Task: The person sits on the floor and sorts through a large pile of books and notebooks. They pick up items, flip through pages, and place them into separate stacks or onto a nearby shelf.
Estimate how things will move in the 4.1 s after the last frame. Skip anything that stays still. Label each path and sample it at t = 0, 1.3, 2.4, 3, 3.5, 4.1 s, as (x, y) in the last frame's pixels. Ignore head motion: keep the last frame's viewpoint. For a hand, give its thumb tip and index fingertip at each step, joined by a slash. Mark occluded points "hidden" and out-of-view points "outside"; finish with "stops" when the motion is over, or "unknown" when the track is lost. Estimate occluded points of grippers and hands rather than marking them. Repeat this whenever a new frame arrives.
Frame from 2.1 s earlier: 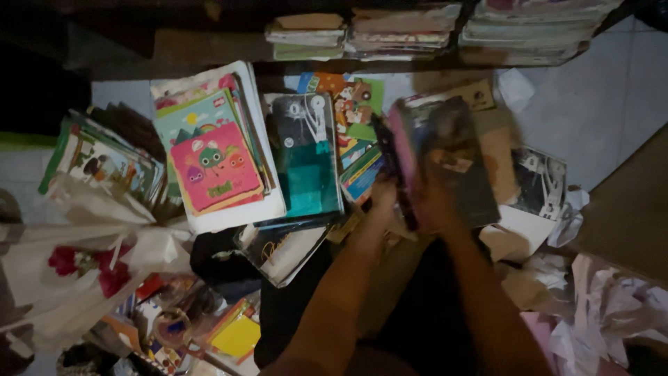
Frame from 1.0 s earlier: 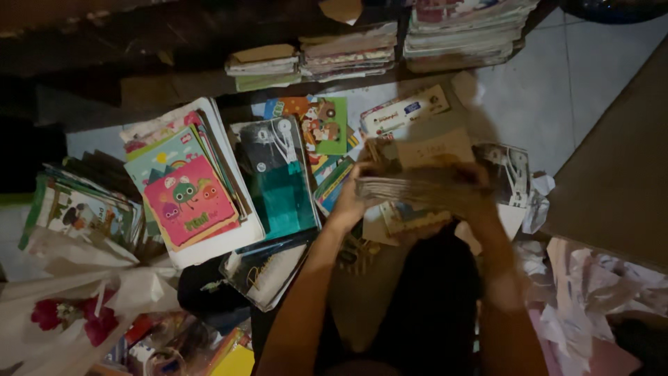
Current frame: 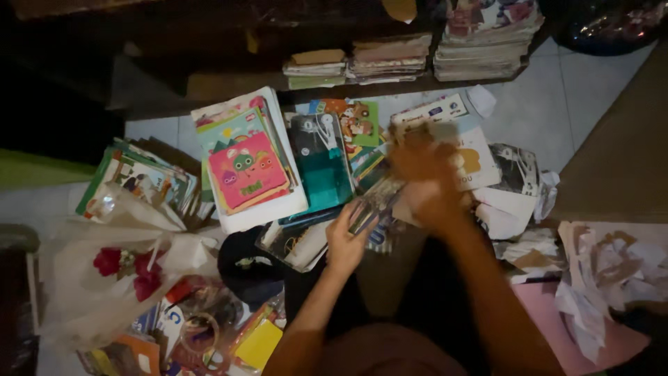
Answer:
stack of textbooks with blue Ekonomi cover: (381, 198) (363, 252) (382, 236) (436, 171) (557, 0) outside
left hand: (376, 220)/(364, 198) (366, 248)/(352, 225) (329, 217)/(329, 206) (390, 161)/(380, 152) (457, 82)/(446, 70) (467, 12)/(461, 29)
right hand: (406, 190)/(396, 165) (383, 237)/(379, 201) (457, 201)/(439, 187) (445, 217)/(451, 190) (542, 99)/(543, 89) outside

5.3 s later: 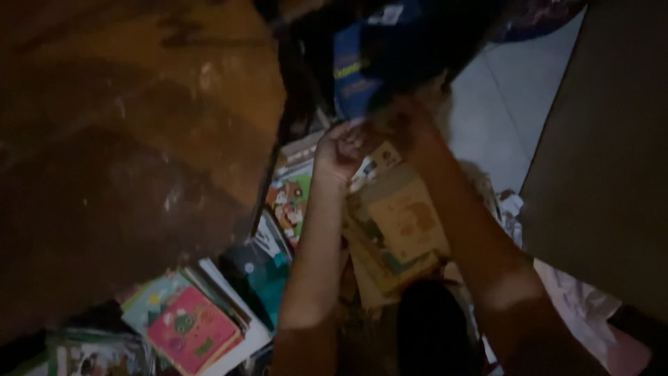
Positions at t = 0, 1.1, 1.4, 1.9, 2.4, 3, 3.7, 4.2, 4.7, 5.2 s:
stack of textbooks with blue Ekonomi cover: (391, 57) hidden hidden hidden (324, 150) (324, 150) hidden hidden hidden hidden
"I loaf you" notebook: (407, 222) (416, 213) (378, 232) (315, 315) (218, 329) (161, 319) (155, 314) stops
bunch of textbooks with Bahasa Inggris cover: (362, 196) (362, 196) (362, 196) (362, 196) (362, 196) (362, 196) (384, 212) (389, 204) (389, 211) (396, 208)
left hand: (346, 120)/(362, 114) (329, 277)/(330, 270) (349, 273)/(350, 258) (327, 296)/(333, 286) (224, 322)/(207, 306) (163, 336)/(145, 322) (244, 322)/(230, 309) (353, 278)/(351, 262) (376, 252)/(375, 238) (375, 244)/(374, 239)
right hand: (392, 105)/(384, 103) (401, 247)/(411, 220) (381, 268)/(388, 240) (311, 292)/(310, 265) (277, 311)/(273, 292) (232, 297)/(223, 283) (368, 246)/(371, 231) (382, 245)/(383, 225) (379, 245)/(378, 222) (419, 221)/(418, 191)

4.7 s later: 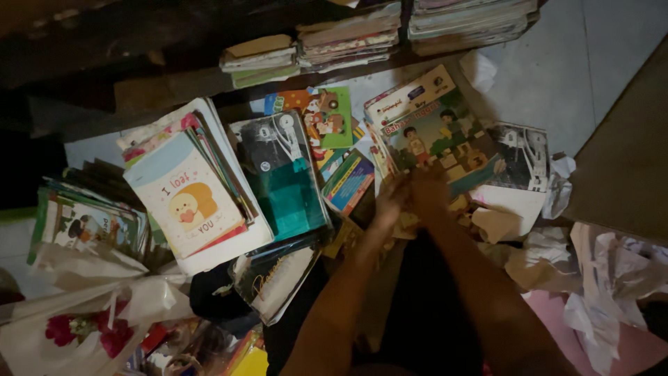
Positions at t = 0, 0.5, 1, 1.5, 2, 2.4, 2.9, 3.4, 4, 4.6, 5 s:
bunch of textbooks with Bahasa Inggris cover: (436, 136) (445, 133) (443, 133) (450, 125) (441, 140) (449, 141) (438, 143) (464, 141) (454, 138) (432, 147) (447, 123)
left hand: (407, 186)/(407, 173) (406, 179)/(406, 174) (402, 171)/(403, 165) (393, 178)/(398, 170) (397, 185)/(396, 179) (397, 181)/(397, 178) (401, 182)/(396, 167) (404, 179)/(397, 170) (401, 169)/(389, 159) (395, 183)/(393, 167) (391, 190)/(388, 175)
right hand: (413, 177)/(418, 152) (465, 154)/(472, 118) (420, 182)/(419, 149) (442, 176)/(440, 154) (425, 176)/(430, 156) (412, 182)/(413, 160) (411, 185)/(405, 160) (447, 176)/(450, 142) (433, 180)/(422, 151) (401, 176)/(406, 169) (436, 160)/(442, 147)

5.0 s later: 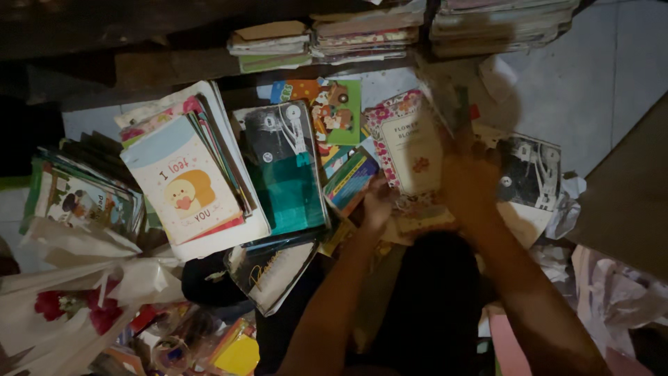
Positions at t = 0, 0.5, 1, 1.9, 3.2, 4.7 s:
bunch of textbooks with Bahasa Inggris cover: (459, 125) (429, 150) (452, 119) (464, 138) (355, 187) (391, 234)
pink floral notebook: (409, 148) (409, 148) (409, 148) (409, 148) (438, 141) (334, 202)
left hand: (395, 189)/(394, 173) (395, 194)/(393, 179) (411, 188)/(403, 175) (393, 171)/(397, 169) (335, 194)/(337, 188) (340, 189)/(340, 187)
right hand: (445, 163)/(453, 150) (388, 188)/(395, 173) (452, 173)/(467, 149) (426, 184)/(436, 166) (465, 162)/(480, 156) (343, 224)/(349, 201)

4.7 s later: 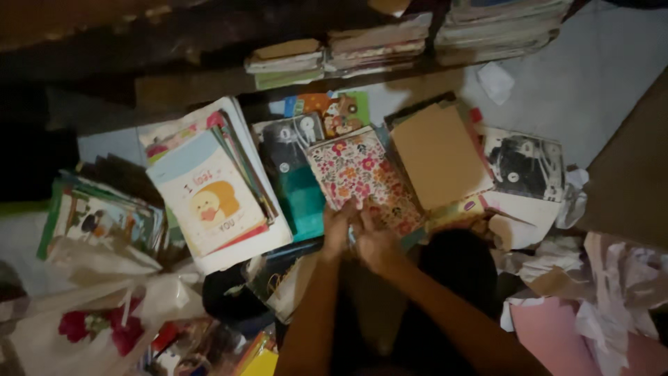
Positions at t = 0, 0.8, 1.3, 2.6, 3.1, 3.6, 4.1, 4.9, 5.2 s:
bunch of textbooks with Bahasa Inggris cover: (402, 238) (379, 250) (381, 250) (374, 256) (369, 263) (369, 261) (364, 262) (349, 265) (343, 266)
pink floral notebook: (365, 188) (348, 193) (351, 194) (342, 196) (315, 227) (315, 231) (306, 227) (299, 203) (297, 202)
bunch of white sheets with pink and green cover: (440, 155) (431, 158) (437, 155) (484, 129) stops
black and white notebook with gold script: hidden hidden hidden (387, 165) (350, 200) (350, 196) (344, 199) (302, 176) (299, 173)
orange Flower Bloom notebook: hidden hidden hidden (416, 173) (416, 173) (423, 173) (380, 175) (329, 202) (329, 199)
left hand: (350, 197)/(350, 195) (332, 205)/(325, 194) (334, 203)/(330, 194) (332, 200)/(331, 193) (321, 207)/(319, 199) stops
right hand: (355, 230)/(360, 207) (427, 171)/(447, 148) (410, 187)/(418, 165) (381, 209)/(383, 203) (374, 212)/(373, 201) (411, 200)/(414, 193) (395, 201)/(400, 191) (330, 237)/(336, 209) (336, 234)/(337, 210)

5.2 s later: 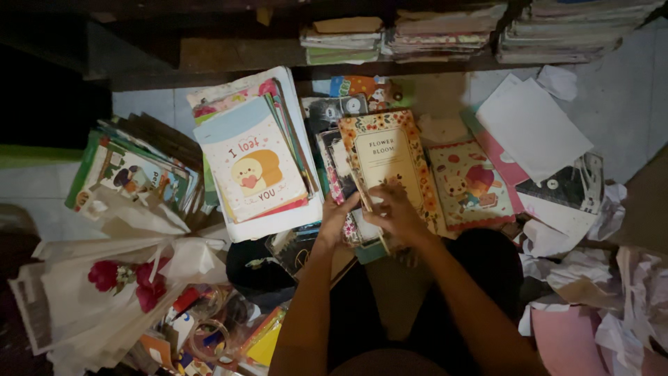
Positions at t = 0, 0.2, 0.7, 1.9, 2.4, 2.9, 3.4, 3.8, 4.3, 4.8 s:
pink floral notebook: (334, 180) (334, 177) (337, 180) (330, 177) (331, 178) (333, 179) (333, 177) (333, 177) (333, 173) (349, 175)
black and white notebook with gold script: (336, 151) (335, 147) (338, 149) (363, 118) (367, 116) (368, 120) (364, 122) (363, 120) (362, 118) (418, 129)
orange Flower Bloom notebook: (389, 175) (389, 174) (391, 178) (396, 184) (379, 141) (380, 139) (379, 138) (368, 136) (367, 134) (426, 154)
mint notebook with cartoon bunny: (471, 185) (471, 185) (471, 185) (485, 179) (394, 191) (392, 200) (393, 199) hidden hidden hidden
pink and teal notebook with cake picture: hidden hidden hidden hidden (479, 182) (479, 183) (477, 180) (394, 194) (395, 193) (423, 198)
left hand: (357, 193)/(347, 182) (355, 194)/(347, 182) (358, 198)/(344, 181) (357, 194)/(346, 180) (350, 194)/(344, 180) (351, 197)/(346, 182) (349, 199)/(344, 183) (349, 198)/(326, 172) (352, 187)/(335, 174) (375, 211)/(360, 173)
right hand: (369, 217)/(372, 193) (367, 220)/(370, 190) (367, 206)/(373, 184) (445, 191)/(458, 173) (352, 229)/(365, 193) (438, 192)/(449, 180) (439, 189)/(447, 176) (366, 216)/(370, 194) (420, 186)/(420, 180) (449, 195)/(449, 174)

